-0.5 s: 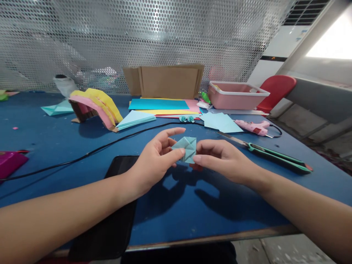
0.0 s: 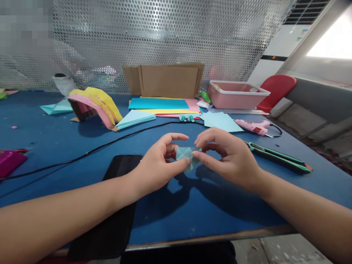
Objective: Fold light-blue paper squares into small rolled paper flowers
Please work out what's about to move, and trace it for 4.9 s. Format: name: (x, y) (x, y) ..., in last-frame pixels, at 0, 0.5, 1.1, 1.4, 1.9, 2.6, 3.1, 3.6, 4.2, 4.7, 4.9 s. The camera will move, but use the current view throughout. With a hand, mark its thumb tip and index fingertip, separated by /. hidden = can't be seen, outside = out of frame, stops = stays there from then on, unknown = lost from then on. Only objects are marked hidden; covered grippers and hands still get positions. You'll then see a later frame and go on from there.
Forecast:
small folded light-blue paper: (188, 157) (187, 159) (184, 153) (188, 154) (190, 148) (185, 148) (186, 147) (186, 147) (184, 151) (190, 163) (188, 152)
left hand: (193, 160)/(188, 141) (195, 162)/(190, 143) (192, 149)/(185, 139) (195, 154)/(190, 147) (196, 152)/(186, 156) (187, 144)/(185, 138) (188, 146)/(184, 140) (195, 158)/(187, 142) (193, 156)/(183, 155) (194, 159)/(192, 149) (191, 151)/(189, 145)
right hand: (195, 152)/(198, 154) (194, 156)/(189, 160) (199, 154)/(185, 153) (190, 154)/(193, 156) (195, 151)/(194, 155) (193, 160)/(190, 157) (191, 157)/(194, 154) (190, 159)/(200, 151) (192, 154)/(195, 141) (192, 156)/(196, 161) (195, 151)/(199, 153)

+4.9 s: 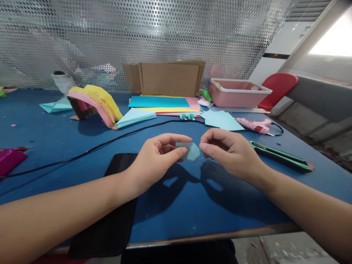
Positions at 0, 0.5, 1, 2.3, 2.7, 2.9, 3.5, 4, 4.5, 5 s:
small folded light-blue paper: (190, 150) (192, 152) (191, 152) (190, 152) (194, 169) (194, 163) (191, 164) (182, 151) (186, 152) (189, 158)
left hand: (192, 149)/(190, 143) (198, 156)/(190, 153) (196, 153)/(191, 152) (195, 154)/(184, 137) (200, 170)/(189, 147) (200, 166)/(188, 146) (197, 162)/(187, 143) (194, 154)/(184, 136) (200, 159)/(191, 149) (200, 164)/(193, 163)
right hand: (197, 149)/(200, 151) (197, 147)/(195, 146) (197, 151)/(194, 151) (199, 150)/(197, 153) (191, 160)/(198, 165) (192, 153)/(196, 161) (196, 157)/(189, 161) (195, 161)/(184, 156) (197, 151)/(197, 158) (200, 159)/(202, 166)

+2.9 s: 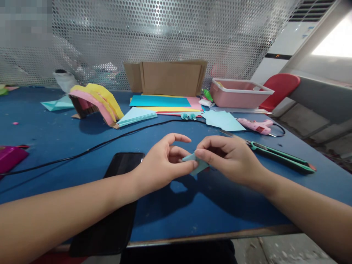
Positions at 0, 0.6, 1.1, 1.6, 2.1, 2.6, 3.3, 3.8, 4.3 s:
small folded light-blue paper: (196, 163) (193, 164) (184, 151) (188, 152) (191, 158) (191, 149) (196, 157) (198, 149) (197, 140)
left hand: (202, 165)/(190, 146) (200, 162)/(189, 143) (196, 153)/(187, 136) (202, 159)/(193, 149) (202, 164)/(195, 162) (199, 150)/(194, 151) (201, 158)/(191, 148) (199, 155)/(198, 149) (144, 169)/(148, 142)
right hand: (194, 153)/(198, 161) (198, 156)/(191, 160) (197, 160)/(186, 156) (199, 150)/(199, 158) (203, 159)/(205, 166) (202, 155)/(205, 165) (205, 165)/(210, 169) (201, 158)/(205, 163) (206, 147)/(211, 150)

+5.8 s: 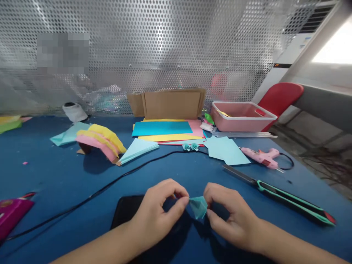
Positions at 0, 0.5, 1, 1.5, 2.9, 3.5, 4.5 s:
small folded light-blue paper: (198, 207) (186, 203) (182, 188) (184, 188) (181, 190) (179, 193) (180, 180)
left hand: (190, 201)/(190, 206) (177, 209)/(182, 210) (178, 192)/(180, 189) (178, 195)/(180, 191) (177, 195)/(180, 187) (177, 195)/(178, 188) (179, 184)/(174, 184)
right hand: (208, 208)/(213, 215) (196, 208)/(197, 217) (186, 193)/(188, 199) (189, 195)/(191, 202) (189, 195)/(180, 198) (186, 192)/(182, 195) (184, 191)/(191, 179)

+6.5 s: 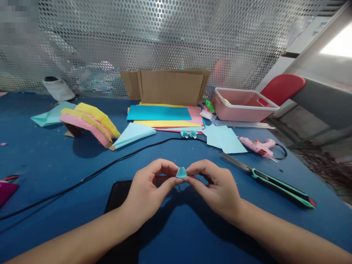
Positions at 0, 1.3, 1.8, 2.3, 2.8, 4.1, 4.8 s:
small folded light-blue paper: (181, 174) (173, 176) (173, 184) (183, 188) (180, 187) (178, 187) (177, 197)
left hand: (182, 177)/(177, 173) (177, 184)/(173, 170) (182, 197)/(174, 187) (195, 201)/(182, 190) (189, 198)/(178, 193) (181, 188)/(173, 178) (181, 191)/(167, 178)
right hand: (186, 176)/(188, 177) (175, 183)/(182, 181) (175, 191)/(181, 187) (188, 198)/(187, 188) (184, 197)/(184, 193) (183, 187)/(184, 191) (183, 192)/(182, 194)

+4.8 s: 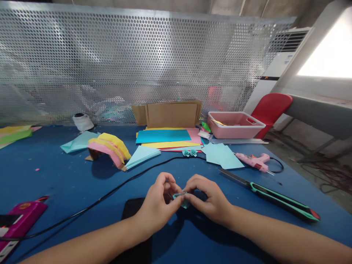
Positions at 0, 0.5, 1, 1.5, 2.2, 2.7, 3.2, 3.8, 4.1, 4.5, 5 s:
small folded light-blue paper: (182, 199) (180, 182) (185, 189) (184, 194) (184, 197) (184, 197) (184, 186) (182, 187) (180, 187) (181, 183) (186, 181)
left hand: (185, 194)/(174, 186) (180, 184)/(173, 176) (182, 188)/(182, 188) (181, 188)/(181, 193) (183, 193)/(182, 194) (181, 196)/(179, 189) (176, 192)/(174, 181) (183, 184)/(183, 183) (185, 184)/(184, 182) (185, 192)/(184, 177) (183, 193)/(187, 174)
right hand: (186, 195)/(185, 197) (185, 187)/(189, 190) (184, 188)/(190, 193) (187, 187)/(185, 187) (185, 195)/(186, 197) (188, 196)/(187, 197) (195, 192)/(190, 194) (193, 201)/(183, 202) (189, 197)/(181, 198) (188, 190)/(181, 193) (190, 185)/(189, 188)

